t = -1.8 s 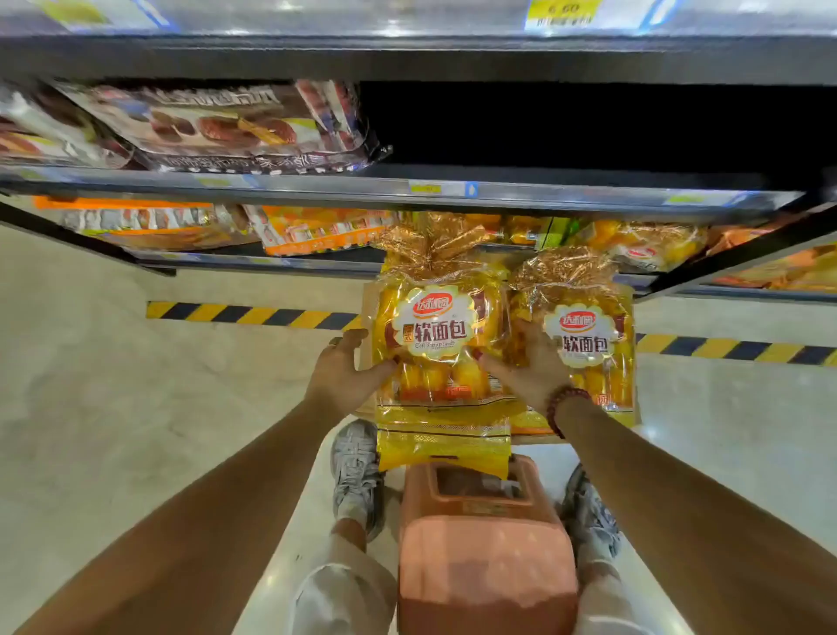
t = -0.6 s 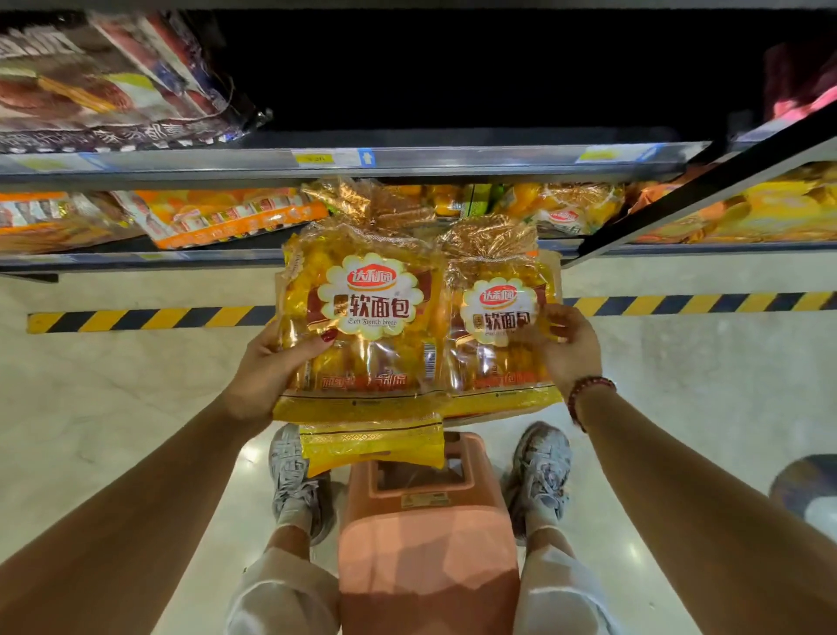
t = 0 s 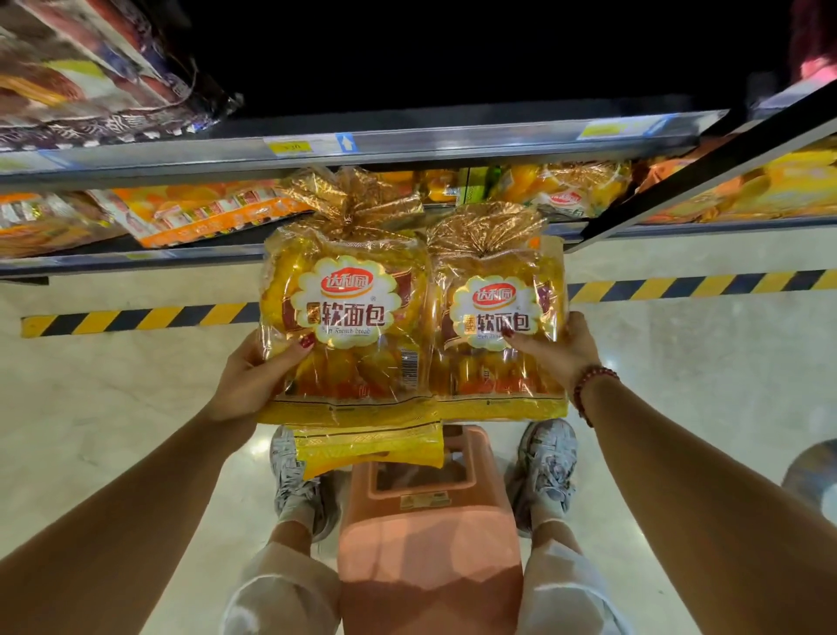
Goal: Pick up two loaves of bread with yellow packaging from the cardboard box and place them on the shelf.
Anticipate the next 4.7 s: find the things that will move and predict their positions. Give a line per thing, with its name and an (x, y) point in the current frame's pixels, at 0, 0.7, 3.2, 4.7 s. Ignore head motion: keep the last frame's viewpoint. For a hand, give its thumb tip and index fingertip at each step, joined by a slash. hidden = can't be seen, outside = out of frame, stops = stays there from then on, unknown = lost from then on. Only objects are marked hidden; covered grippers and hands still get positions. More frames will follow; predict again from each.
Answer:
yellow bread bag with gold tied top: (348, 318) (299, 305) hidden outside
yellow bread bag with gold tied top: (497, 325) (529, 291) outside hidden
left hand: (307, 344)/(308, 323) (250, 305)/(220, 231) unknown
right hand: (499, 333)/(540, 318) (580, 299)/(644, 211) outside (632, 24)/outside

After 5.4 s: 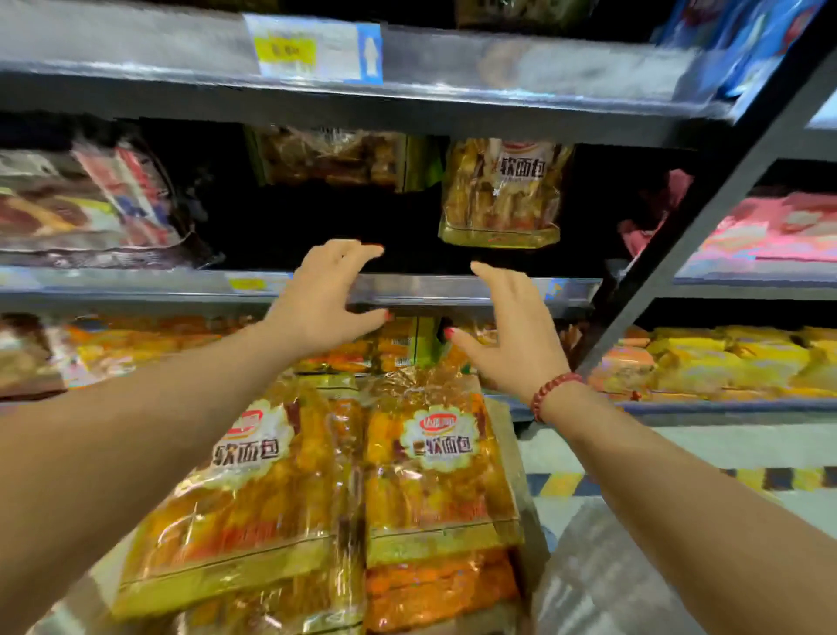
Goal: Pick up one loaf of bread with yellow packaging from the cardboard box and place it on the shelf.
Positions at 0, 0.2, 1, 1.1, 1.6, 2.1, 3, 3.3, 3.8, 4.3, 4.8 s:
yellow bread bag with gold tied top: (242, 484) (242, 484) (288, 432) (289, 431) (330, 418) (313, 440) (312, 443) (319, 429) (327, 311) (349, 266) (361, 272)
yellow bread bag with gold tied top: (438, 465) (438, 465) (438, 465) (438, 465) (438, 465) (441, 455) (448, 450) (451, 431) (520, 311) (531, 226) (514, 204)
left hand: (385, 311)/(378, 245) (304, 390)/(285, 326) (211, 525)/(155, 458) (211, 526)/(159, 454) (225, 493)/(240, 453) (250, 490)/(230, 444) (254, 485)/(230, 451) (253, 476)/(234, 443) (261, 358)/(249, 323) (319, 273)/(306, 249) (340, 269)/(329, 246)
right hand: (448, 326)/(473, 263) (407, 411)/(432, 344) (260, 519)/(327, 438) (263, 518)/(328, 439) (341, 516)/(363, 429) (431, 465)/(453, 424) (455, 472)/(499, 445) (465, 450)/(506, 414) (556, 355)/(593, 325) (568, 246)/(596, 228) (539, 208)/(580, 192)

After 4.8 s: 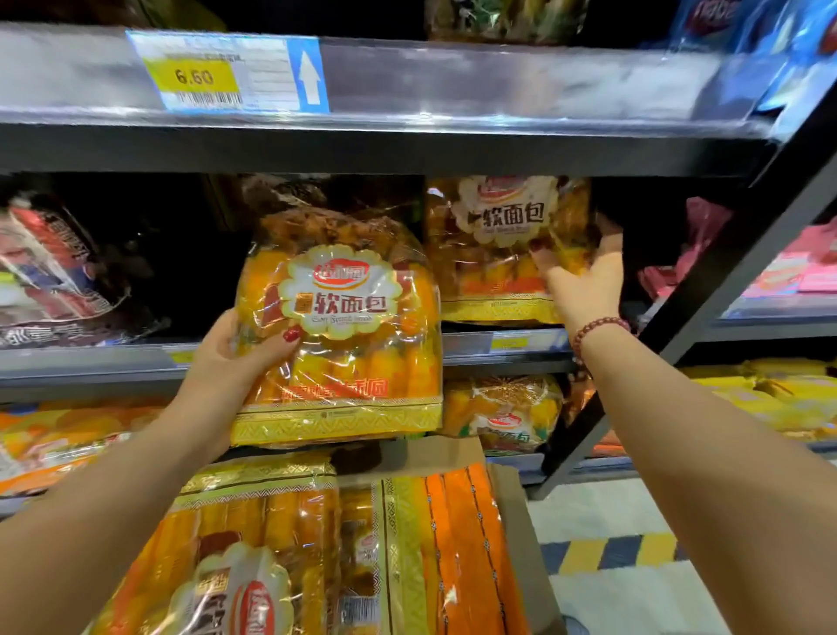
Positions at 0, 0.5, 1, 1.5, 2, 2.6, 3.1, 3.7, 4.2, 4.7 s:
yellow bread bag with gold tied top: (340, 321) (350, 331) (367, 327) (419, 296) (523, 251) (517, 241) (517, 244) (518, 253) (524, 256) (521, 261)
yellow bread bag with gold tied top: (507, 242) (515, 241) (516, 238) (558, 237) hidden hidden hidden hidden hidden hidden
left hand: (298, 340)/(288, 309) (311, 348)/(297, 314) (328, 338)/(310, 307) (385, 311)/(352, 279) (503, 295)/(458, 240) (482, 270)/(465, 258) (464, 323)/(440, 224) (465, 316)/(450, 243) (486, 293)/(476, 221) (404, 354)/(411, 278)
right hand: (537, 249)/(584, 226) (471, 297)/(518, 251) (466, 302)/(493, 293) (474, 343)/(515, 256) (562, 279)/(607, 216) (550, 265)/(597, 216) (553, 310)/(606, 223) (584, 320)/(582, 247) (559, 303)/(569, 258) (516, 370)/(525, 307)

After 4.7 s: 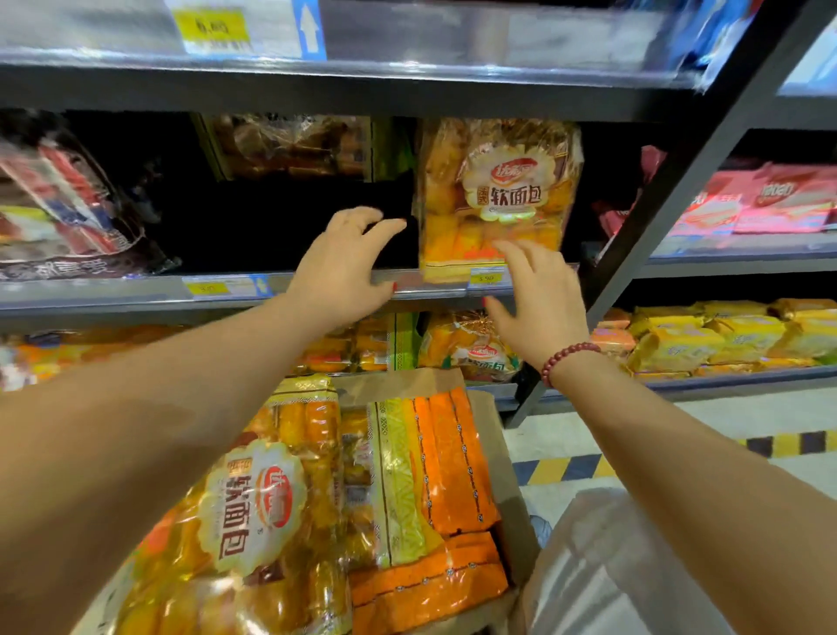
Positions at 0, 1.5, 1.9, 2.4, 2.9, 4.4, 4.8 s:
wide flat yellow bread pack: (242, 511) (278, 487) (285, 488) (253, 490) (214, 386) hidden hidden
left hand: (393, 281)/(399, 216) (194, 529)/(143, 479) (120, 444)/(78, 353) outside/(45, 396) (4, 430)/outside unknown
right hand: (489, 295)/(497, 241) (291, 525)/(339, 458) (334, 507)/(327, 433) (314, 493)/(295, 385) (314, 445)/(380, 313) unknown

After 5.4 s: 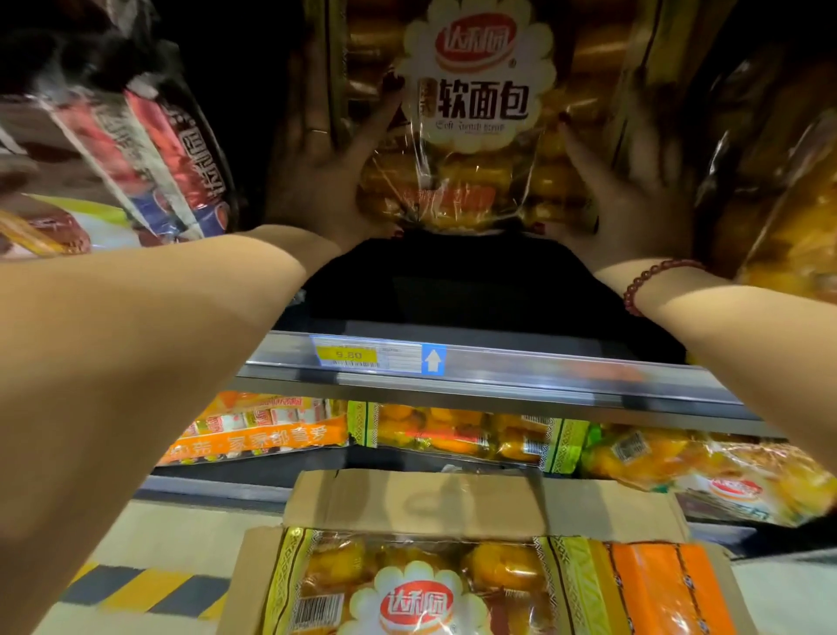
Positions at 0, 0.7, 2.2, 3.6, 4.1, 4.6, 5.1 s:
wide flat yellow bread pack: (477, 111) (522, 100) hidden hidden hidden hidden hidden
wide flat yellow bread pack with barcodes: (425, 596) (425, 596) (428, 619) outside outside (481, 611) (482, 357)
left hand: (419, 223)/(386, 93) (398, 232)/(395, 142) outside/(286, 628) outside/(316, 625) outside outside (298, 535)/(237, 219)
right hand: (545, 223)/(570, 111) (562, 258)/(577, 203) outside outside outside outside (703, 535)/(792, 296)

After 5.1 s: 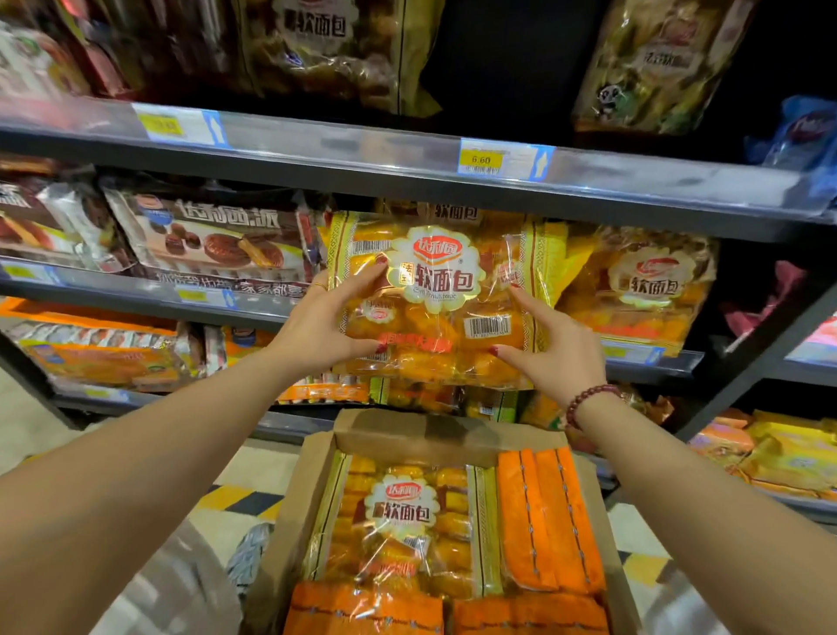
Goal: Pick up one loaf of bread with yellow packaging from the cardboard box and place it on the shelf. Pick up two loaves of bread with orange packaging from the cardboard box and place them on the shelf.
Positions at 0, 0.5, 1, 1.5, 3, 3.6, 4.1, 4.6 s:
wide flat yellow bread pack with barcodes: (438, 299) (444, 259) (451, 238) (453, 247) (449, 284) stops
orange bread pack with panda logo: (366, 611) (366, 611) (366, 611) (366, 611) (366, 611) (370, 620) (358, 593) (404, 515)
left hand: (383, 342)/(382, 255) (407, 289)/(398, 222) (415, 262)/(406, 200) (427, 281)/(433, 220) (387, 455)/(384, 417) (331, 629)/(344, 569) (327, 587)/(332, 534) (363, 529)/(361, 483)
right hand: (492, 342)/(513, 282) (499, 287)/(521, 243) (500, 265)/(524, 215) (479, 293)/(499, 257) (449, 454)/(454, 404) (410, 622)/(410, 582) (415, 569)/(415, 579) (477, 448)/(475, 452)

